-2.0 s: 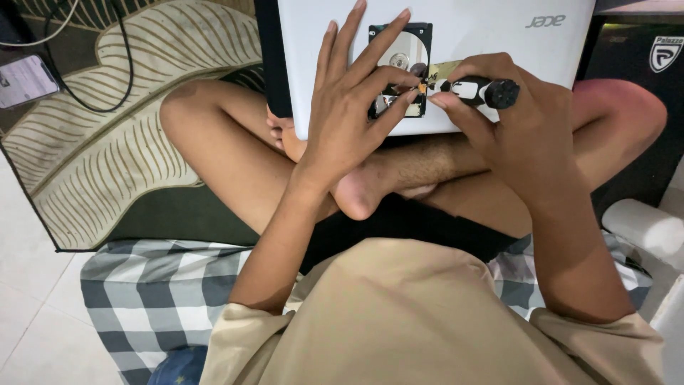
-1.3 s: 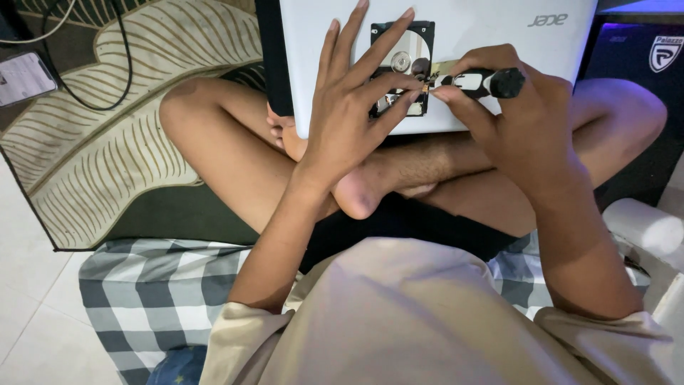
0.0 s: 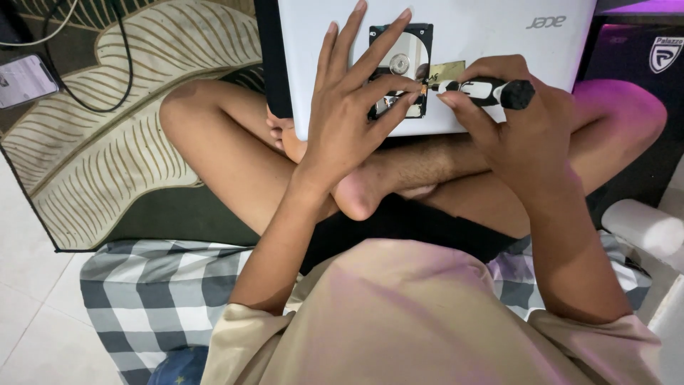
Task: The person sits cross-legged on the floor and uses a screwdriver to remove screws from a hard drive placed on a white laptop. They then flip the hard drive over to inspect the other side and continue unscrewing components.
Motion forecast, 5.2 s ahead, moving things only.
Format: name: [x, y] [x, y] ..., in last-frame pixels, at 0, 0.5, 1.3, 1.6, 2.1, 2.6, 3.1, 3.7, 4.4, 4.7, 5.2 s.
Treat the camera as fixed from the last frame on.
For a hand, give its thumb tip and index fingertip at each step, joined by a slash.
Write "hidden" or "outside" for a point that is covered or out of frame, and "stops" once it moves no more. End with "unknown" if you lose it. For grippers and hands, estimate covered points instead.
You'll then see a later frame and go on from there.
open hard drive with exposed platter: [400, 71] [401, 71] [401, 71] [402, 70] [404, 69] [404, 69] [408, 69] [406, 72] [407, 68] [406, 68] [411, 80]
black and white screwdriver: [484, 91] [469, 87] [458, 85] [448, 81] [449, 80] [444, 84] [459, 75] [450, 80] [449, 83] [449, 82] [510, 144]
left hand: [418, 89]/[418, 92] [418, 89]/[414, 61] [419, 89]/[420, 57] [419, 87]/[422, 56] [420, 86]/[423, 56] [418, 85]/[425, 54] [423, 86]/[427, 54] [422, 87]/[427, 55] [420, 84]/[426, 53] [421, 86]/[427, 54] [428, 126]/[428, 47]
right hand: [446, 92]/[471, 74] [429, 105]/[499, 74] [467, 87]/[473, 67] [445, 82]/[447, 66] [421, 93]/[458, 58] [431, 89]/[454, 69] [440, 97]/[455, 65] [430, 98]/[451, 63] [461, 86]/[456, 70] [463, 88]/[451, 72] [509, 124]/[549, 72]

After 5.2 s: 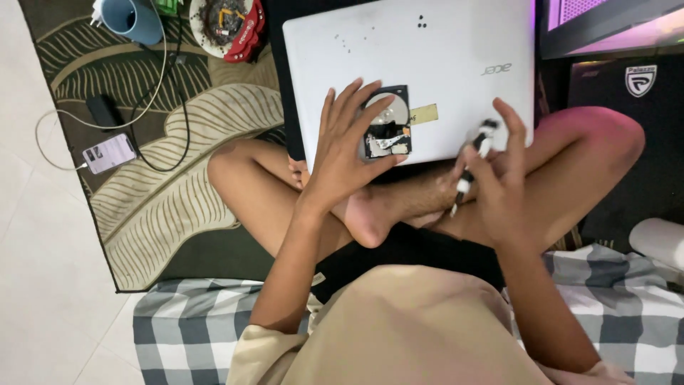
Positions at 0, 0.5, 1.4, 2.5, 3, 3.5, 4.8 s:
open hard drive with exposed platter: [386, 123] [414, 159] [450, 232] [446, 234] [443, 230] [438, 223] [439, 216]
black and white screwdriver: [472, 164] [482, 167] [529, 222] [525, 225] [519, 218] [514, 216] [512, 199]
left hand: [406, 157]/[394, 99] [433, 198]/[387, 121] [413, 237]/[428, 199] [423, 246]/[430, 210] [421, 244]/[426, 204] [417, 240]/[418, 193] [412, 227]/[414, 184]
right hand: [467, 147]/[491, 106] [453, 162]/[452, 162] [493, 216]/[494, 232] [478, 222]/[486, 226] [485, 216]/[494, 238] [474, 214]/[481, 201] [463, 213]/[469, 193]

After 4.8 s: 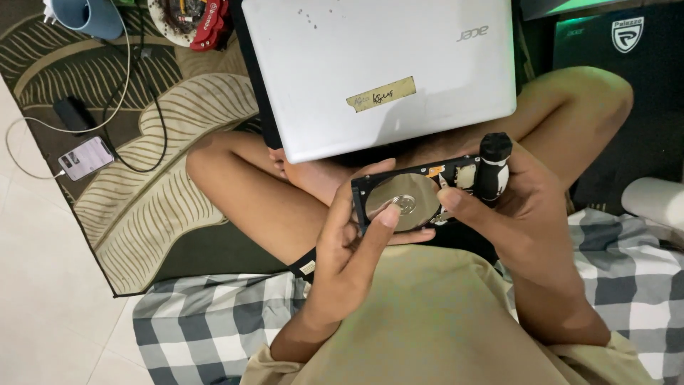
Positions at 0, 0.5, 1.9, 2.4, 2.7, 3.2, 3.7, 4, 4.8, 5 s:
right hand: [442, 191]/[448, 169] [440, 194]/[449, 176] [451, 189]/[441, 160] [435, 189]/[440, 162] [438, 181]/[445, 161] [437, 183]/[437, 158] [459, 173]/[440, 152] [437, 178]/[434, 157] [441, 177]/[439, 153] [442, 178]/[438, 152]

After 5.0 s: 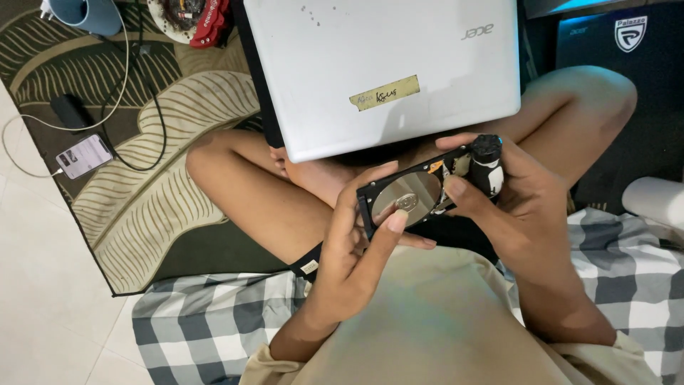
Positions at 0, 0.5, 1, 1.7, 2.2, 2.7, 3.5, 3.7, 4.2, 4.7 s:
open hard drive with exposed platter: [417, 194] [415, 193] [412, 191] [410, 191] [409, 189] [412, 192] [405, 193] stops
left hand: [398, 216]/[393, 165] [397, 219]/[386, 165] [398, 218]/[383, 163] [394, 214]/[381, 163] [392, 212]/[378, 160] [396, 216]/[385, 165] [388, 210]/[372, 161] [389, 212]/[367, 159] [396, 218]/[366, 159] [365, 202]/[370, 156]
right hand: [448, 178]/[443, 152] [449, 179]/[440, 146] [443, 181]/[442, 147] [445, 183]/[442, 146] [454, 174]/[447, 149] [444, 181]/[454, 156] [472, 173]/[454, 151] stops

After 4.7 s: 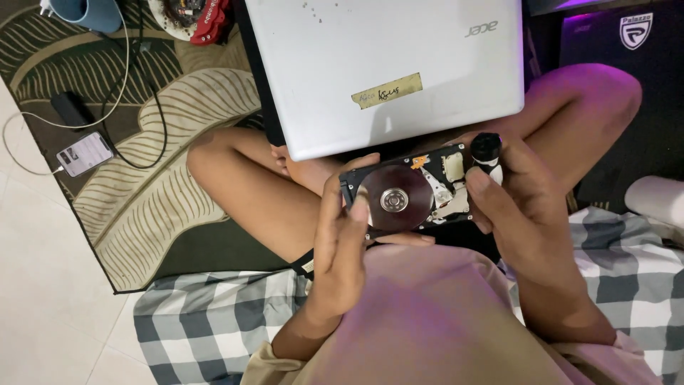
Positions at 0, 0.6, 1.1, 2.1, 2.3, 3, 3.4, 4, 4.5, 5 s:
open hard drive with exposed platter: [406, 192] [400, 182] [396, 150] [392, 142] [393, 141] [389, 137] [389, 131] [386, 134] [391, 132] [380, 139]
black and white screwdriver: [486, 161] [492, 154] [503, 152] [490, 157] [487, 156] [499, 166] [429, 212] [424, 221] [422, 218] [429, 205]
left hand: [367, 203]/[372, 157] [406, 218]/[366, 151] [372, 167]/[366, 124] [357, 161]/[365, 130] [388, 172]/[362, 131] [367, 157]/[361, 122] [346, 128]/[365, 111] [345, 135]/[368, 110] [348, 135]/[369, 108] [351, 143]/[362, 117]
right hand: [477, 171]/[458, 152] [479, 163]/[458, 138] [491, 150]/[479, 137] [479, 157]/[468, 144] [477, 157]/[464, 146] [480, 160]/[476, 166] [414, 204]/[409, 165] [397, 204]/[394, 175] [393, 201]/[400, 175] [398, 196]/[412, 198]

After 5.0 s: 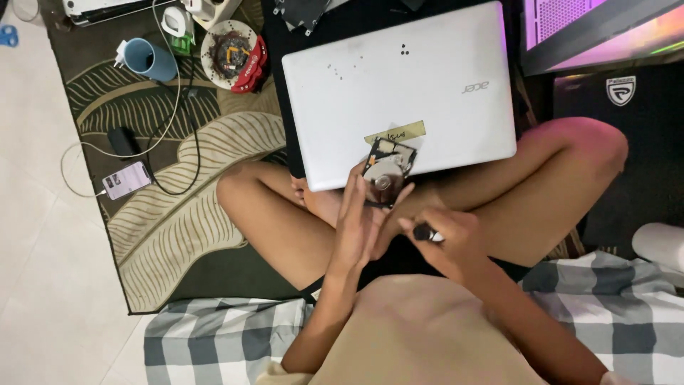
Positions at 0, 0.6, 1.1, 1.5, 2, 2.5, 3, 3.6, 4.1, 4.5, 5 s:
open hard drive with exposed platter: [387, 173] [358, 224] [373, 210] [376, 210] [375, 210] [375, 207] [380, 210] [420, 196] [406, 190] [413, 190] [409, 186]
black and white screwdriver: [430, 233] [413, 136] [398, 120] [409, 106] stops
labeled metal hard drive cover: hidden outside outside outside outside outside [490, 129] [508, 167] [482, 174] [457, 188] [424, 198]
left hand: [361, 175]/[372, 155] [365, 228]/[354, 208] [362, 208]/[370, 194] [357, 202]/[371, 190] [352, 199]/[370, 184] [351, 200]/[370, 183] [376, 214]/[377, 195] [384, 194]/[402, 182] [416, 211]/[393, 176] [415, 225]/[412, 184] [406, 221]/[399, 170]
right hand: [402, 226]/[415, 228] [416, 140]/[404, 122] [393, 133]/[390, 108] [428, 50]/[424, 41] outside outside [511, 140]/[527, 119] [530, 178]/[543, 157] [506, 188]/[524, 166] [483, 197]/[500, 166] [452, 199]/[467, 170]

